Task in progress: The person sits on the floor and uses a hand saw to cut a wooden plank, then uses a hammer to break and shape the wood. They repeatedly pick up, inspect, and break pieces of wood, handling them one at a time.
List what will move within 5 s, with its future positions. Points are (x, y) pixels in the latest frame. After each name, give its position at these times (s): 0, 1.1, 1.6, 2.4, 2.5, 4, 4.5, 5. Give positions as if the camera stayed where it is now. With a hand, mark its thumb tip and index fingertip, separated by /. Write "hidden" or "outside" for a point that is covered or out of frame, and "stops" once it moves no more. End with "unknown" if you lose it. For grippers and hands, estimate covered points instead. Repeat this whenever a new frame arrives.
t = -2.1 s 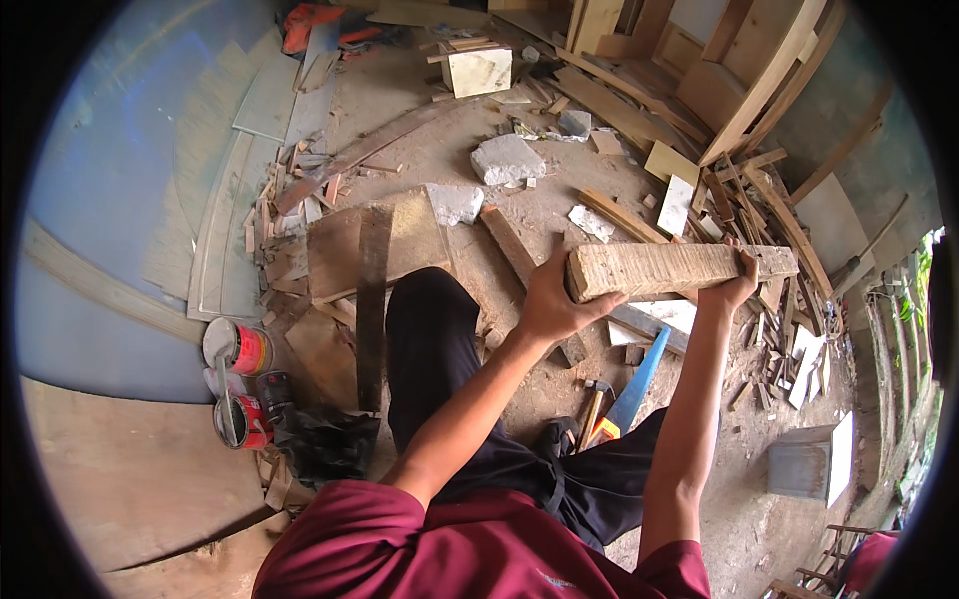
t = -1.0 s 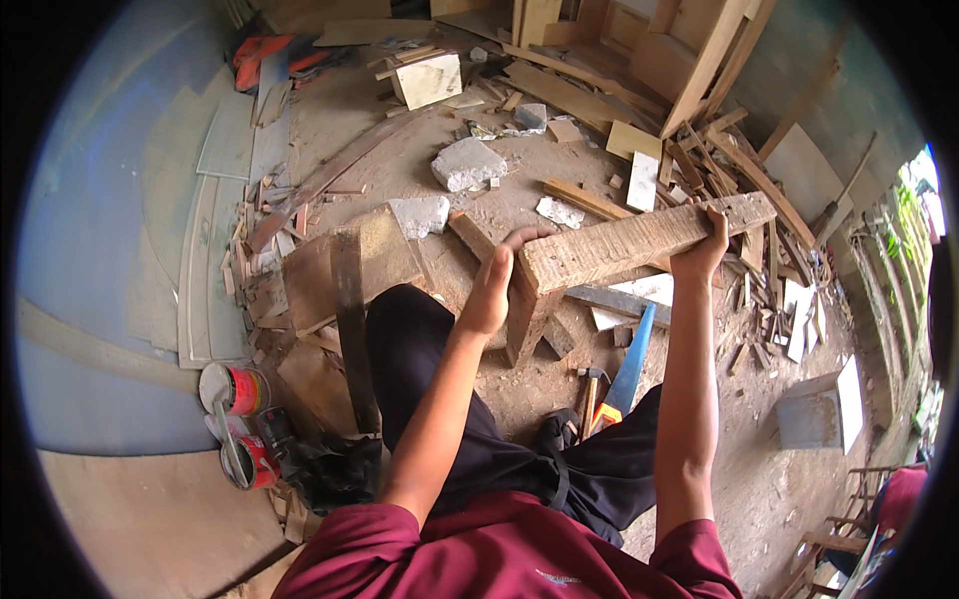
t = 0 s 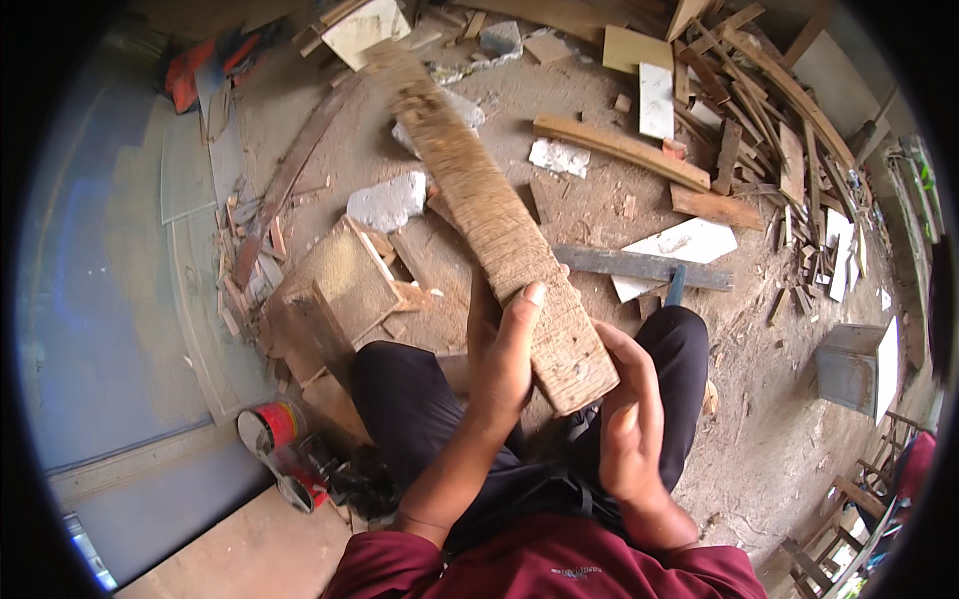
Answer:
L-shaped wooden beam: (491, 232) (391, 435) (392, 438) (405, 484) (403, 486) (498, 582) (405, 441) (400, 357)
left hand: (526, 291)/(532, 259) (451, 420)/(413, 380) (458, 420)/(416, 377) (467, 464)/(419, 415) (463, 465)/(416, 415) (530, 593)/(485, 541) (486, 472)/(470, 432) (418, 420)/(415, 418)
right hand: (624, 402)/(608, 319) (545, 449)/(564, 369) (553, 455)/(567, 361) (569, 467)/(589, 405) (561, 477)/(589, 401) (585, 582)/(603, 538) (609, 409)/(601, 359) (644, 349)/(628, 302)

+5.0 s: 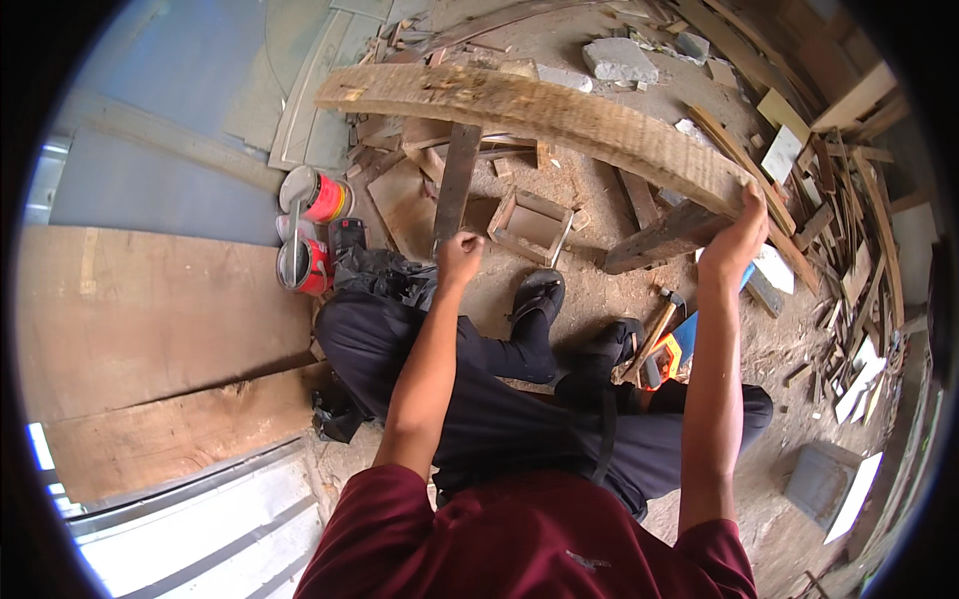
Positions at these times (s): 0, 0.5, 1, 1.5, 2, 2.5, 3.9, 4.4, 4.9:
L-shaped wooden beam: (562, 117) (558, 98) (579, 98) (562, 100) (534, 96) (541, 94) (584, 125) (590, 127) (622, 139)
small metal nail: hidden hidden hidden hidden hidden (458, 221) (752, 165) (762, 175) (755, 171)
left hand: (479, 240)/(474, 240) (415, 290)/(401, 285) (421, 281)/(413, 284) (410, 280)/(400, 281) (400, 250)/(404, 245) (445, 220)/(454, 206) (751, 174)/(742, 164) (758, 180)/(753, 169) (751, 178)/(749, 162)
right hand: (753, 190)/(741, 180) (774, 205)/(760, 186) (790, 220)/(774, 197) (762, 185)/(747, 169) (741, 153)/(723, 143) (745, 155)/(724, 153) (757, 193)/(717, 161) (764, 205)/(722, 170) (641, 330)/(645, 342)

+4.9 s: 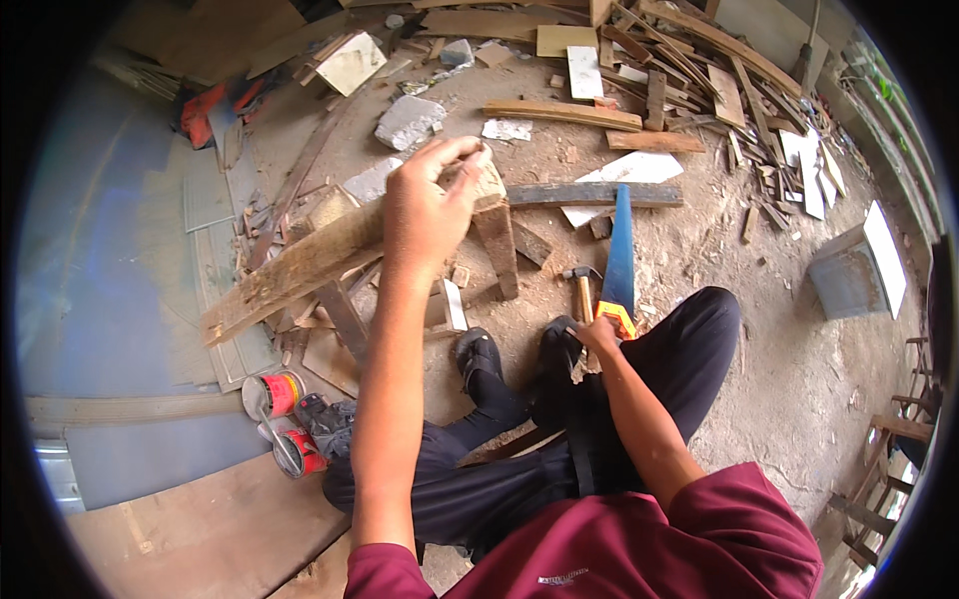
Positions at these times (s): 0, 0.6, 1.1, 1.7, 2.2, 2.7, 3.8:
L-shaped wooden beam: (360, 240) (348, 239) (350, 238) (357, 234) (352, 232) (346, 234) (339, 240)
claw hammer with wooden handle: (584, 304) (586, 304) (585, 300) (588, 244) (597, 98) (578, 129) (559, 76)
small metal nail: (481, 148) (467, 144) (478, 146) (500, 153) (501, 148) (496, 151) (484, 153)
left hand: (479, 159)/(474, 145) (473, 154)/(457, 142) (480, 154)/(474, 147) (495, 161)/(494, 152) (505, 156)/(494, 147) (505, 159)/(492, 148) (487, 165)/(478, 156)
right hand: (579, 317)/(593, 322) (590, 320)/(603, 314) (574, 322)/(588, 324) (583, 264)/(588, 267) (683, 200)/(678, 148) (678, 192)/(666, 140) (656, 177)/(644, 124)

